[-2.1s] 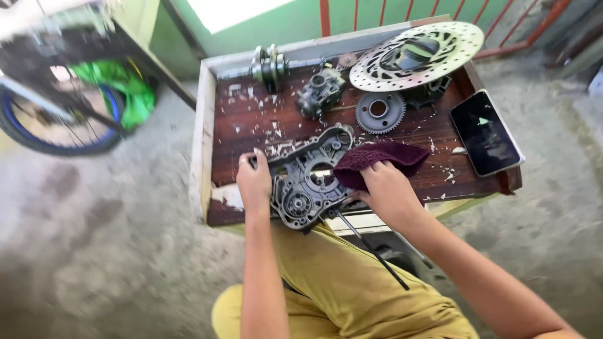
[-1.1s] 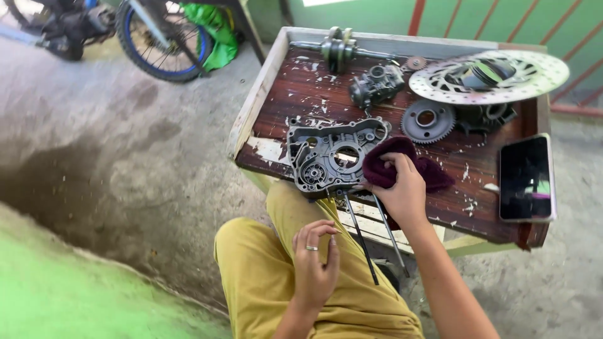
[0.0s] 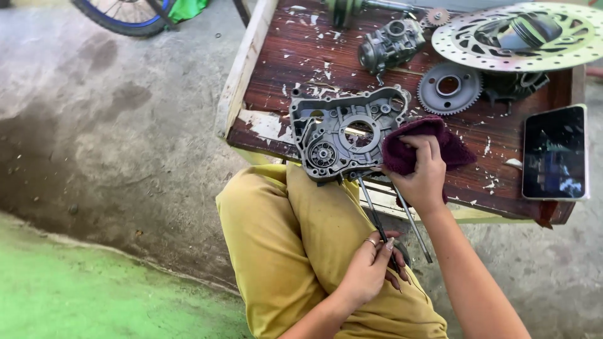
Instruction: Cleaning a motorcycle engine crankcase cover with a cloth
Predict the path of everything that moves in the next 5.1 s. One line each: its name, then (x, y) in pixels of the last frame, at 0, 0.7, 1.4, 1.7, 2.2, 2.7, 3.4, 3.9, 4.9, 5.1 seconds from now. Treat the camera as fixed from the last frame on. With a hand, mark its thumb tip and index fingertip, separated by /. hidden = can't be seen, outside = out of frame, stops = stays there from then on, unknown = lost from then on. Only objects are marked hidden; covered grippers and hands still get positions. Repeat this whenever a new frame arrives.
maroon cloth: (426, 145) (416, 144) (417, 143) (416, 140) (416, 154) (406, 136) (432, 140) (435, 137) (427, 144) (434, 137)
left hand: (390, 244)/(399, 236) (386, 243)/(397, 228) (382, 243)/(395, 231) (381, 245)/(392, 233) (371, 212)/(389, 212) (375, 213)/(386, 217) (378, 210)/(389, 216) (376, 206)/(388, 210) stops
right hand: (382, 167)/(405, 140) (385, 168)/(400, 140) (383, 166)/(401, 139) (397, 153)/(402, 140) (428, 142)/(430, 145) (373, 164)/(397, 135) (379, 161)/(407, 124) (379, 160)/(407, 124) (375, 171)/(404, 131) (377, 160)/(407, 124)

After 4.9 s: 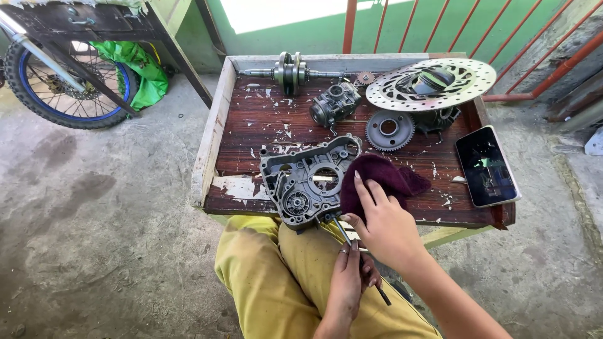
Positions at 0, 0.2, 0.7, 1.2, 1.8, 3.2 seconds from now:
maroon cloth: (379, 181) (383, 174) (383, 177) (379, 179) (375, 182) (379, 237)
right hand: (343, 214)/(358, 174) (342, 204)/(358, 167) (339, 201)/(357, 162) (336, 204)/(357, 165) (325, 206)/(344, 169) (408, 220)/(395, 205)

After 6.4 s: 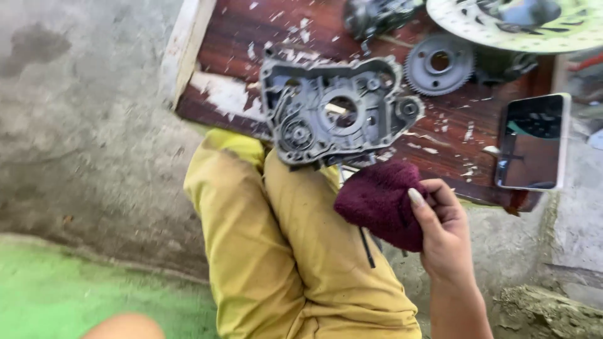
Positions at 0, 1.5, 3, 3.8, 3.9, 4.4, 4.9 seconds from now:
maroon cloth: (382, 203) (439, 153) (397, 157) (387, 158) stops
right hand: (414, 200)/(413, 190) (377, 174)/(404, 142) (384, 168)/(394, 140) (373, 175)/(383, 144) (372, 172)/(384, 142) (374, 170)/(381, 143) (376, 169)/(383, 143)

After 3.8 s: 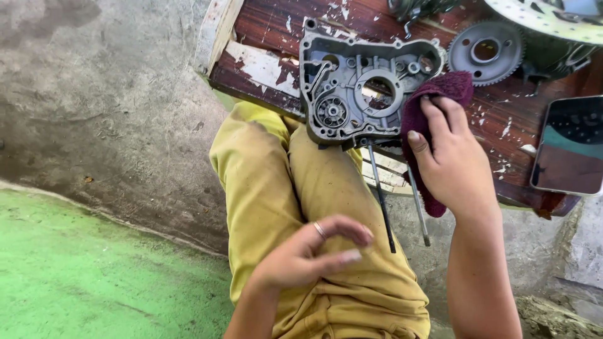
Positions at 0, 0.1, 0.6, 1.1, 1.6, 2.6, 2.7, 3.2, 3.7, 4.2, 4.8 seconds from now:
maroon cloth: (432, 118) (437, 117) (434, 115) (436, 114) (438, 116) (432, 117) (434, 118) (440, 118) (441, 116) (445, 109) (483, 155)
gray metal crankcase cover with long studs: (366, 90) (366, 90) (366, 90) (366, 90) (366, 90) (366, 90) (366, 90) (372, 88) (370, 87) (370, 85) (381, 91)
left hand: (354, 259)/(369, 239) (340, 224)/(356, 206) (328, 191)/(325, 153) (323, 177)/(306, 130) (304, 153)/(307, 126) (353, 186)/(363, 169) (388, 208)/(388, 186) (396, 224)/(397, 195) (396, 221)/(400, 191) (401, 219)/(400, 191) (397, 208)/(407, 187)
right hand: (414, 133)/(429, 103) (413, 130)/(431, 101) (416, 127)/(428, 101) (419, 126)/(430, 101) (420, 125)/(432, 101) (414, 141)/(436, 107) (412, 144)/(436, 107) (404, 134)/(435, 98) (409, 144)/(441, 96) (402, 138)/(441, 93) (552, 147)/(537, 141)

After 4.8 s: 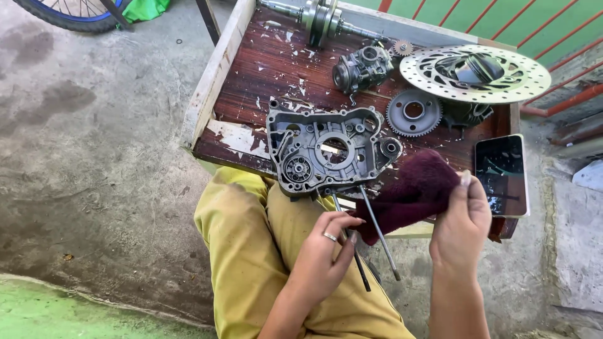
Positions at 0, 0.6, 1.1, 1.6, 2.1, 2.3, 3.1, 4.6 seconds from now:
maroon cloth: (415, 191) (406, 221) (360, 259) (375, 256) (371, 252) (372, 254) (365, 262) (394, 200)
left hand: (353, 242)/(359, 223) (360, 221)/(368, 217) (374, 300)/(368, 289) (345, 244)/(341, 239) (348, 253)/(342, 226) (355, 251)/(349, 235) (346, 246)/(343, 239) (379, 241)/(369, 205)
right hand: (459, 180)/(448, 176) (479, 207)/(463, 202) (385, 302)/(359, 270) (410, 251)/(406, 208) (405, 244)/(404, 203) (401, 245)/(405, 205) (386, 253)/(372, 240) (392, 159)/(388, 162)

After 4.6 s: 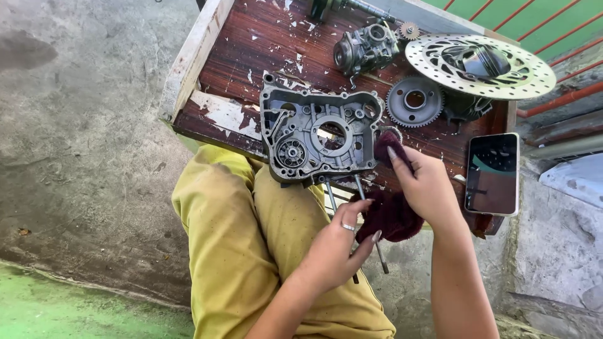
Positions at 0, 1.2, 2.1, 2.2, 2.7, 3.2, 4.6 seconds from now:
maroon cloth: (391, 198) (393, 196) (406, 183) (395, 181) (379, 170) (384, 154) (374, 163)
gray metal crankcase cover with long studs: (320, 135) (327, 133) (333, 134) (333, 132) (327, 134) stops
left hand: (374, 239)/(366, 201) (367, 227)/(359, 191) (367, 230)/(360, 193) (367, 231)/(361, 193) (365, 229)/(357, 191) stops
right hand: (394, 155)/(388, 158) (394, 153)/(387, 171) (421, 148)/(417, 135) (401, 152)/(406, 129) (366, 153)/(414, 123) (346, 156)/(398, 126) (346, 129)/(404, 108)

